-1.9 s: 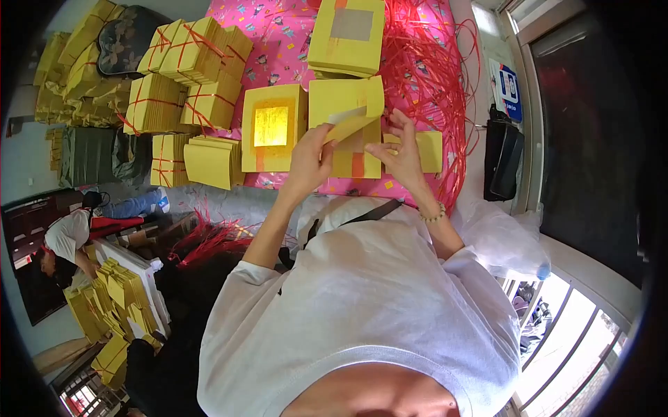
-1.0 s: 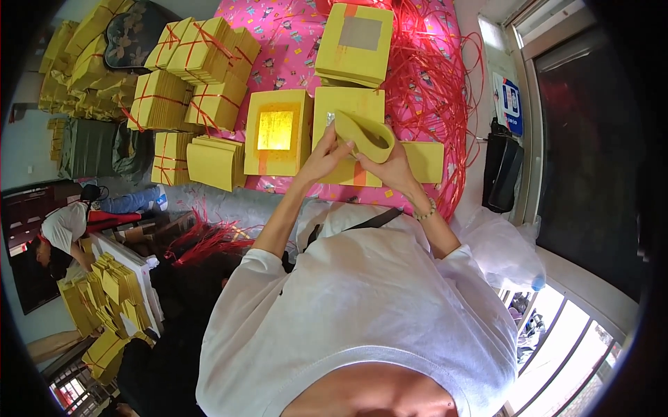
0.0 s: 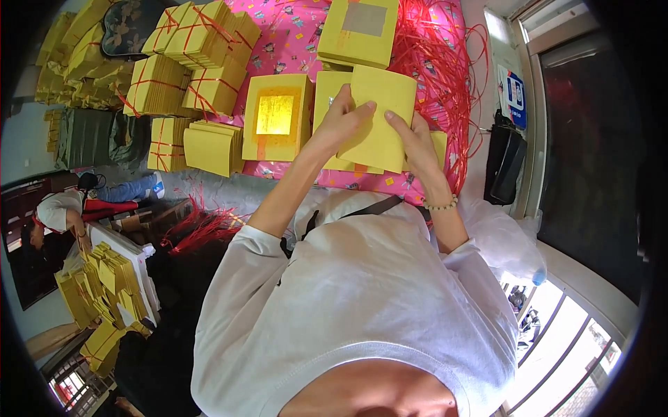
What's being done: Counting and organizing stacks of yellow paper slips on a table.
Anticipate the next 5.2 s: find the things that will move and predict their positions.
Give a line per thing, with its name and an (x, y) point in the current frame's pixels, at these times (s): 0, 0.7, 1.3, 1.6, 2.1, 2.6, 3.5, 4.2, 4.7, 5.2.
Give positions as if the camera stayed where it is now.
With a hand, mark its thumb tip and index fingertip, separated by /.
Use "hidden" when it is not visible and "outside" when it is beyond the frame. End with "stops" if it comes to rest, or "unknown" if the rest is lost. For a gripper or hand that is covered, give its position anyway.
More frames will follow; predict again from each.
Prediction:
sheaf of yellow silver-foil paper: (378, 118) (383, 117) (396, 122) (394, 128) (392, 129) (386, 127) (384, 120) (401, 142) (410, 165) (432, 155)
left hand: (376, 103)/(371, 90) (377, 100)/(374, 93) (377, 114)/(372, 98) (375, 112)/(371, 96) (377, 107)/(375, 95) (365, 107)/(362, 94) (363, 105)/(357, 90) (373, 125)/(368, 108) (385, 141)/(383, 126) (351, 134)/(343, 115)
right hand: (388, 114)/(384, 103) (390, 115)/(387, 102) (400, 122)/(396, 110) (411, 107)/(401, 98) (408, 93)/(398, 91) (396, 117)/(389, 114) (389, 148)/(384, 144) (412, 126)/(404, 127) (417, 141)/(411, 141) (449, 162)/(446, 160)

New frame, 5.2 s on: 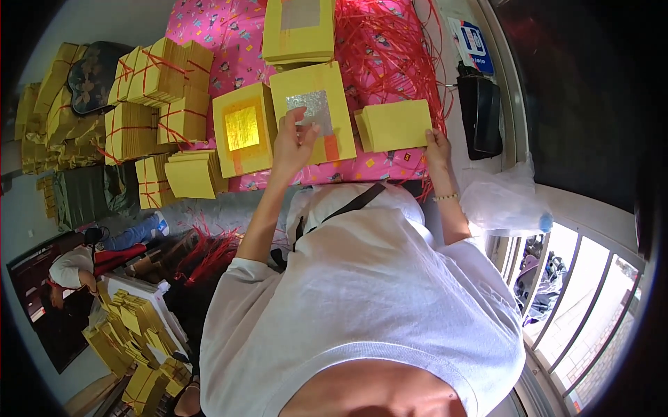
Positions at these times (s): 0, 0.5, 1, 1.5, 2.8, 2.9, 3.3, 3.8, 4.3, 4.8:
sheaf of yellow silver-foil paper: (398, 125) (387, 125) (374, 116) stops
sheaf of yellow silver-foil paper: (311, 112) (311, 112) (311, 112) (308, 114) (308, 114) (308, 113) (308, 101) (320, 111) (322, 111) (330, 108)
left hand: (316, 127)/(304, 111) (322, 145)/(315, 127) (325, 163)/(321, 144) (324, 155)/(321, 149) (324, 155)/(320, 149) (324, 155)/(320, 148) (305, 138)/(306, 126) (314, 131)/(315, 120) (317, 121)/(301, 100) (325, 114)/(316, 93)
right hand: (428, 129)/(425, 128) (414, 128)/(416, 127) (419, 126)/(428, 123) (351, 143)/(352, 135) (348, 139)/(350, 138) (348, 139)/(350, 138) (342, 123)/(350, 96) (325, 141)/(327, 94) (326, 128)/(328, 103) (335, 117)/(337, 94)

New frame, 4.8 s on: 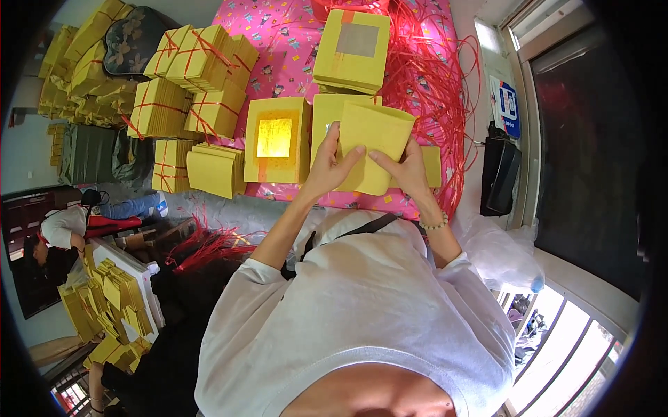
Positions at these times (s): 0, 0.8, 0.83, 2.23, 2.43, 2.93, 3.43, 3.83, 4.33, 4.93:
sheaf of yellow silver-foil paper: (373, 146) (365, 146) (364, 146) (360, 155) (363, 157) (359, 150) (368, 151) (365, 144) (378, 161) (409, 168)
left hand: (364, 148)/(360, 125) (362, 139)/(358, 118) (361, 137)/(357, 117) (358, 149)/(348, 122) (359, 151)/(348, 123) (353, 139)/(348, 120) (356, 137)/(352, 122) (351, 133)/(348, 119) (361, 149)/(355, 126) (378, 156)/(375, 134)
right hand: (372, 153)/(378, 131) (376, 138)/(378, 122) (376, 136)/(376, 121) (394, 131)/(386, 117) (399, 126)/(391, 121) (388, 136)/(381, 134) (382, 152)/(374, 156) (378, 165)/(374, 166) (393, 152)/(385, 151) (419, 163)/(419, 157)

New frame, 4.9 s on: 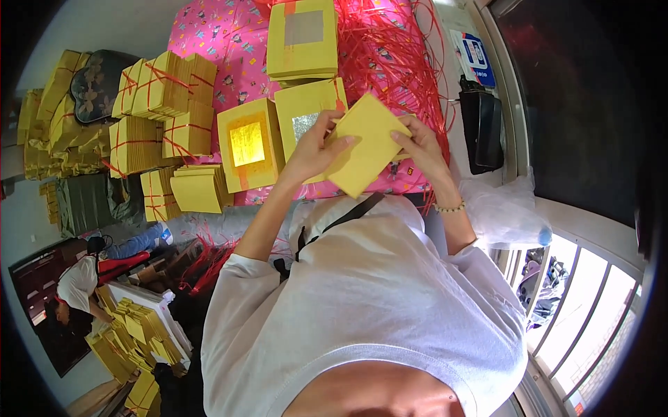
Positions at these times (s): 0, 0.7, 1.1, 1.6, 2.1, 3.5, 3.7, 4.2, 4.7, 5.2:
sheaf of yellow silver-foil paper: (364, 144) (388, 135) (377, 136) stops
sheaf of yellow silver-foil paper: (309, 122) (309, 122) (309, 122) (309, 122) (309, 122) (309, 131) (306, 123) (305, 137) (304, 136) (334, 139)
left hand: (347, 138)/(340, 116) (323, 154)/(319, 141) (326, 174)/(322, 159) (327, 181)/(324, 166) (325, 182)/(323, 164) (325, 173)/(323, 160) (313, 162)/(313, 153) (272, 151)/(272, 141) (280, 149)/(267, 136) (320, 150)/(315, 132)
right hand: (393, 135)/(392, 129) (415, 143)/(419, 142) (416, 143)/(427, 137) (358, 176)/(358, 160) (355, 178)/(354, 160) (346, 157)/(350, 153) (345, 139)/(346, 128) (383, 85)/(353, 85) (381, 93)/(350, 96) (362, 90)/(329, 101)

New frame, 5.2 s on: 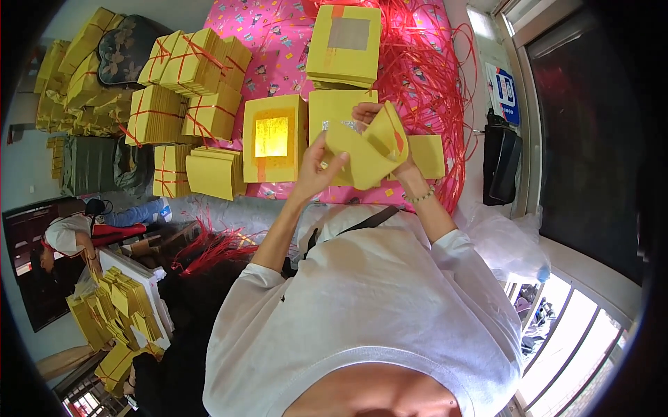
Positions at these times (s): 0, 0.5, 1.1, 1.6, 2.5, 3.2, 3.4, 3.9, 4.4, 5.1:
sheaf of yellow silver-foil paper: (369, 149) (381, 159) (368, 141) (368, 140) (370, 144) (369, 146) (365, 144) (369, 128) (353, 122) (350, 143)
left hand: (347, 157)/(345, 137) (369, 163)/(365, 145) (358, 132)/(348, 116) (358, 128)/(358, 111) (359, 137)/(354, 116) (360, 135)/(356, 115) (354, 131)/(347, 111) (349, 128)/(331, 110) (330, 132)/(313, 122) (332, 144)/(318, 121)
right hand: (397, 106)/(363, 110) (376, 120)/(359, 117) (376, 137)/(379, 117) (377, 135)/(378, 118) (381, 141)/(379, 127) (392, 118)/(385, 115) (382, 133)/(376, 129) (382, 139)/(377, 137) (370, 142)/(368, 139) (377, 130)/(371, 131)

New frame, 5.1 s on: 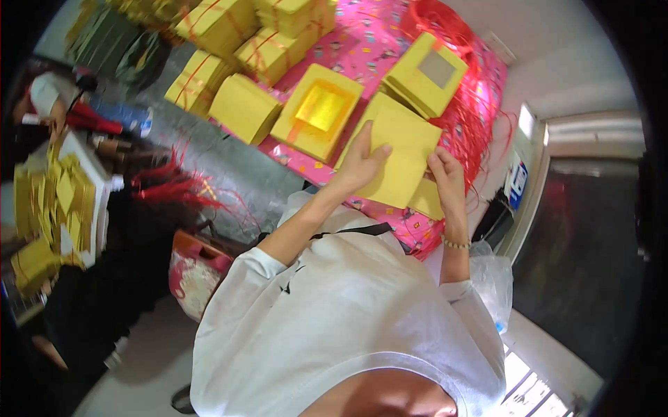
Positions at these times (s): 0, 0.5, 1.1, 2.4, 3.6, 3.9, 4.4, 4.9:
sheaf of yellow silver-foil paper: (397, 153) (407, 166) (409, 166) (435, 196) (424, 193) (424, 195) (430, 192) (430, 192)
left hand: (390, 146)/(388, 121) (401, 152)/(405, 133) (403, 151)/(407, 138) (399, 146)/(403, 132) (379, 188)/(385, 173) (377, 190)/(385, 173) (364, 188)/(377, 173) (368, 180)/(372, 174)
right hand: (428, 156)/(421, 155) (439, 155)/(431, 155) (410, 188)/(403, 183) (433, 209)/(435, 207) (416, 201)/(418, 203) (416, 204)/(417, 205) (415, 204)/(416, 206) (386, 194)/(397, 182)

